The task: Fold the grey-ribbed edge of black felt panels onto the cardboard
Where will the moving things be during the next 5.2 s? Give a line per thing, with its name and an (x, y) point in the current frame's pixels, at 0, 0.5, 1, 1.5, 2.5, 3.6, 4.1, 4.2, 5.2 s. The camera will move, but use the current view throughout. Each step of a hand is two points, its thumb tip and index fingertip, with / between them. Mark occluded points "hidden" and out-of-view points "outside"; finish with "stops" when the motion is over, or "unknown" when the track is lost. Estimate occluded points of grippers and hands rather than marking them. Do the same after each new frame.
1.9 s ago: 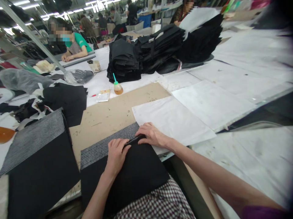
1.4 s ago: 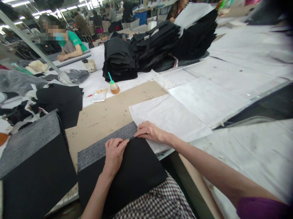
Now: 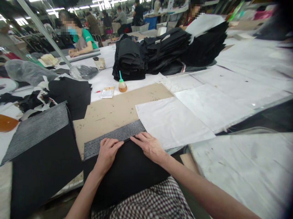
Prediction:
black felt panel: (127, 170) (122, 171) (118, 172) (116, 172) (115, 172) (120, 173) (121, 173) (123, 173) (107, 158)
left hand: (119, 146)/(124, 142) (116, 149)/(122, 144) (98, 156)/(105, 151) (94, 159)/(101, 153) (76, 167)/(82, 161) (70, 174)/(78, 166) (89, 170)/(89, 161) (90, 169)/(89, 161) (47, 154)/(43, 152)
right hand: (141, 143)/(131, 137) (132, 147)/(125, 141) (125, 151)/(115, 146) (110, 157)/(102, 152) (96, 164)/(88, 158) (90, 169)/(83, 163) (132, 148)/(123, 142) (144, 144)/(133, 138) unknown

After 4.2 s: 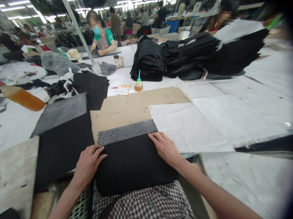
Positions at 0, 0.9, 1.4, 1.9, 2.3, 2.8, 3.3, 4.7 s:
black felt panel: (135, 164) (129, 144) (133, 150) outside hidden outside hidden hidden
left hand: (105, 154)/(104, 148) (79, 132)/(75, 130) (98, 171)/(89, 153) outside unknown

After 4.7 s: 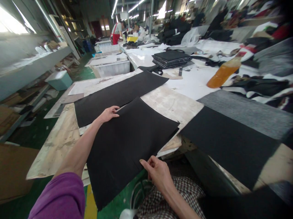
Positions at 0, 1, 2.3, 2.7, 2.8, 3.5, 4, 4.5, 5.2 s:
black felt panel: (128, 143) (150, 121) stops
black felt panel: (252, 206) (252, 206) (252, 206) (252, 206) (252, 206) (252, 206) outside outside outside
right hand: (143, 159)/(148, 169) (156, 165)/(159, 164) unknown

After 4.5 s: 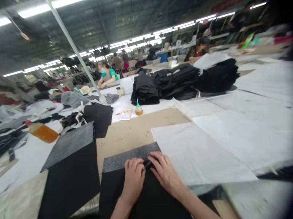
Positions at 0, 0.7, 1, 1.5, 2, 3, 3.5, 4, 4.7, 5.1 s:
black felt panel: (140, 192) (130, 169) (136, 171) (133, 174) (139, 176) (139, 194) (139, 195) (138, 195) (139, 194) (140, 194)
left hand: (142, 169)/(144, 171) (145, 168)/(142, 166) (144, 168)/(143, 169) (112, 181)/(110, 173) (137, 174)/(134, 160) (146, 161)/(149, 157) (146, 162)/(151, 160) (147, 164)/(151, 161) (138, 165)/(142, 161) (132, 168)/(138, 164)
right hand: (155, 167)/(148, 158) (153, 168)/(150, 168) unknown

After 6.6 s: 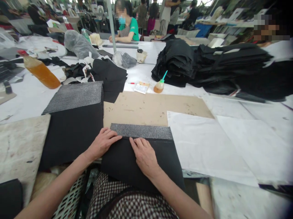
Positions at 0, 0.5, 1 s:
left hand: (115, 140)/(123, 138) (112, 142)/(118, 139) (105, 139)/(110, 138)
right hand: (137, 148)/(130, 139) (134, 147)/(126, 139) (122, 147)/(115, 138)

